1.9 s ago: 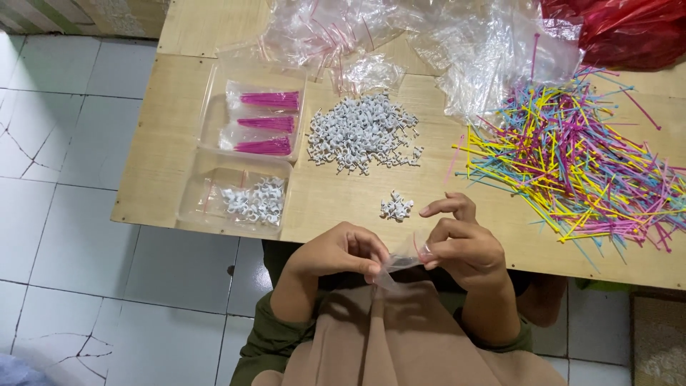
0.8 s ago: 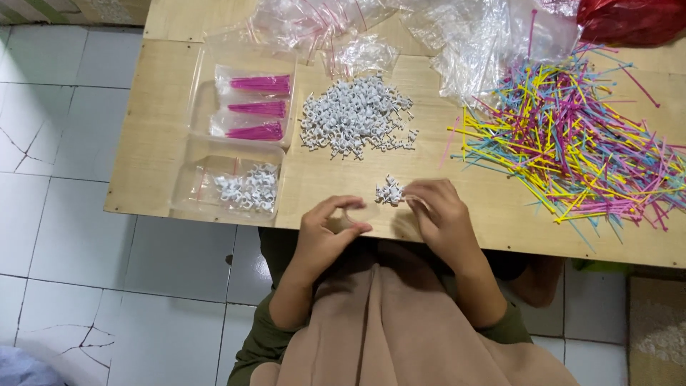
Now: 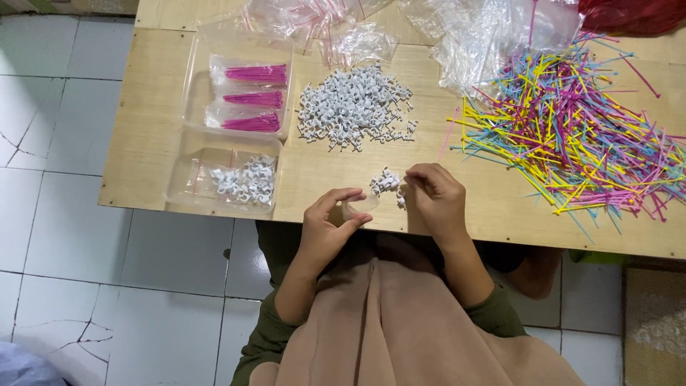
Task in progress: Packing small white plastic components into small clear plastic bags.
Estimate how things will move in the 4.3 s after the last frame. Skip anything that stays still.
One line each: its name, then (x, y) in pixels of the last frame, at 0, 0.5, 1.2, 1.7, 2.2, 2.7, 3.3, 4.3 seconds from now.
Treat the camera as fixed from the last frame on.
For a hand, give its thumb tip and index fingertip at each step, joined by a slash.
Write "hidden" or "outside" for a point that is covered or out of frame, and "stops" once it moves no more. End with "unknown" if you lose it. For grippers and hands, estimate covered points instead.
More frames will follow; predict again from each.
small clear zip bag: (359, 207) (380, 205) (356, 198) (368, 202) (388, 208) (358, 193) (382, 206) (373, 198)
left hand: (374, 218)/(362, 192) (401, 218)/(391, 188) (372, 210)/(356, 183) (383, 215)/(370, 187) (409, 223)/(399, 192) (375, 206)/(360, 178) (403, 221)/(392, 191) (390, 212)/(378, 184)
right hand: (407, 177)/(405, 176) (401, 199)/(403, 201) (404, 201)/(409, 201) (399, 196)/(407, 198) (403, 199)/(404, 199) (392, 192)/(396, 189) (399, 198)/(398, 196) (398, 184)/(403, 177)

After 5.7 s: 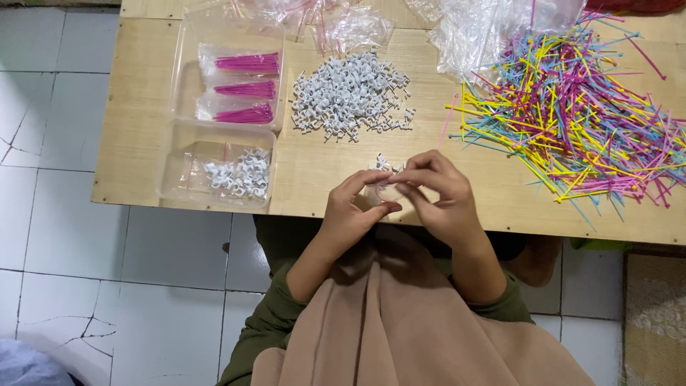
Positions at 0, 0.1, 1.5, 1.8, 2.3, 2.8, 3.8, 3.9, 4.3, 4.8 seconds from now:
small clear zip bag: (383, 194) (378, 192) (348, 189) (358, 188) (374, 190) (346, 187) (358, 187) (358, 188) (368, 188) (368, 186)
left hand: (402, 207)/(391, 175) (395, 206)/(383, 176) (367, 198)/(351, 169) (377, 200)/(361, 170) (392, 205)/(378, 173) (364, 197)/(347, 169) (375, 201)/(359, 169) (374, 200)/(357, 170) (387, 202)/(372, 170) (384, 200)/(370, 169)
right hand: (395, 183)/(392, 178) (409, 169)/(404, 162) (398, 172)/(392, 161) (396, 170)/(400, 165) (402, 170)/(398, 164) (391, 168)/(386, 160) (401, 158)/(393, 153) (394, 167)/(389, 157) (406, 160)/(406, 157) (396, 173)/(395, 165)

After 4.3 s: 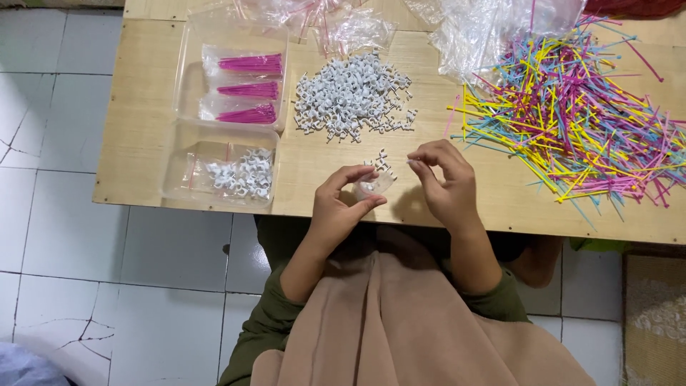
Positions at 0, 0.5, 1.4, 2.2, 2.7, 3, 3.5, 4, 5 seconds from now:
small clear zip bag: (371, 187) (371, 185) (382, 194) (363, 189) (384, 195) (358, 190) (368, 189) (383, 192) (386, 194)
left hand: (389, 200)/(374, 169) (386, 199)/(372, 168) (402, 211)/(389, 177) (378, 202)/(362, 171) (401, 212)/(389, 178) (374, 206)/(358, 173) (382, 203)/(367, 171) (402, 203)/(389, 171) (404, 210)/(390, 175)
right hand: (408, 159)/(408, 156) (398, 172)/(397, 164) (406, 187)/(401, 184) (402, 164)/(406, 158) (409, 174)/(407, 164) (390, 170)/(383, 158) (405, 172)/(407, 166) (393, 182)/(393, 172) (395, 188)/(396, 181)

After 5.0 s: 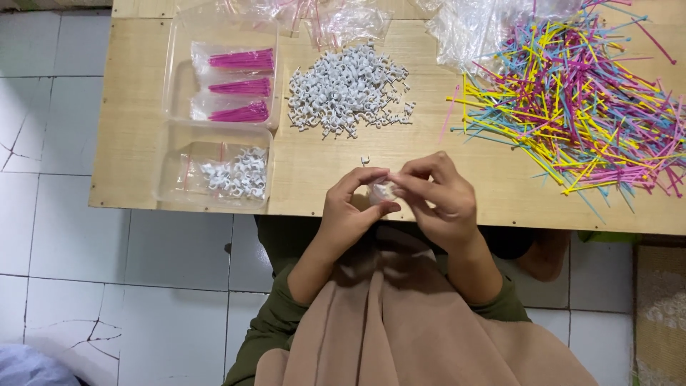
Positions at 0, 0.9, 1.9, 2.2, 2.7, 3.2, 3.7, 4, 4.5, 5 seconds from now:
small clear zip bag: (383, 192) (352, 185) (347, 186) (361, 185) (354, 191) (351, 182) (374, 180) (371, 171) (384, 178) (386, 171)
small white plastic cable clip: (366, 161) (366, 161) (366, 161) (366, 161) (366, 161) (371, 169) (381, 165) hidden hidden hidden
small white plastic cable clip: hidden (373, 183) (371, 183) (399, 173) hidden hidden hidden hidden hidden hidden
left hand: (402, 207)/(386, 172) (371, 194)/(352, 164) (366, 196)/(347, 166) (380, 199)/(361, 167) (374, 203)/(356, 171) (370, 194)/(351, 164) (395, 193)/(378, 160) (392, 183)/(370, 154) (383, 173)/(379, 169) (389, 180)/(378, 173)
right hand: (390, 185)/(391, 179) (390, 167)/(388, 168) (372, 182)/(373, 178) (394, 172)/(399, 170) (380, 162)/(379, 156) (378, 168)/(375, 168) (382, 175)/(384, 169) (379, 199)/(393, 134) (379, 191)/(389, 164) (389, 184)/(394, 164)

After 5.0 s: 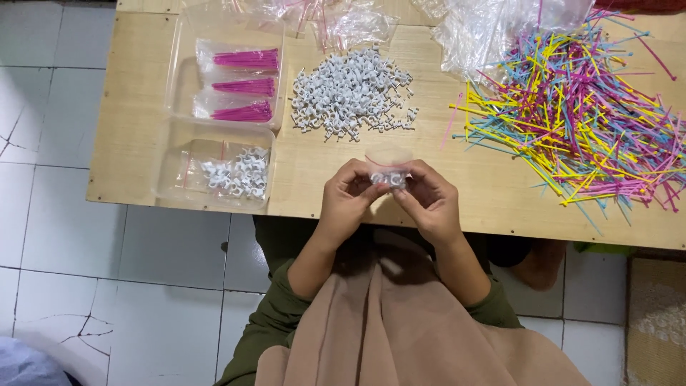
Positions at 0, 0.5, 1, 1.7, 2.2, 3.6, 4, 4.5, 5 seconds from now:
small clear zip bag: (388, 176) (387, 180) (388, 191) (390, 168) (383, 177) (392, 171) (386, 182) (378, 183) (327, 195)
left hand: (391, 185)/(380, 177) (378, 173)/(378, 169) (380, 183)/(381, 180) (390, 195)/(382, 175) (370, 181)/(376, 185) (385, 186)/(379, 173) (379, 193)/(382, 172) (369, 190)/(368, 181) (318, 202)/(314, 193)
right hand: (391, 189)/(396, 168) (397, 181)/(394, 168) (404, 177)/(404, 180) (386, 189)/(400, 183) (384, 197)/(392, 182) (390, 185)/(395, 167) (378, 191)/(391, 181) (378, 191)/(384, 186) (321, 207)/(330, 199)

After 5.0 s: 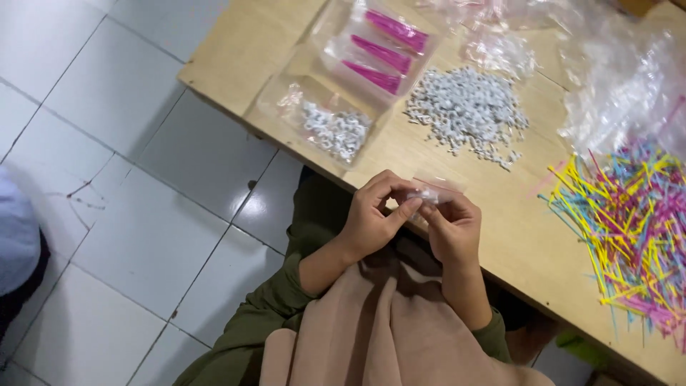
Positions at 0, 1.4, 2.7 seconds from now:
small clear zip bag: (429, 194) (316, 127) (315, 112)
left hand: (421, 198)/(417, 187) (301, 120)/(313, 110) (314, 121)/(318, 109)
right hand: (415, 203)/(426, 198) (325, 113)/(317, 112) (324, 126)/(317, 116)

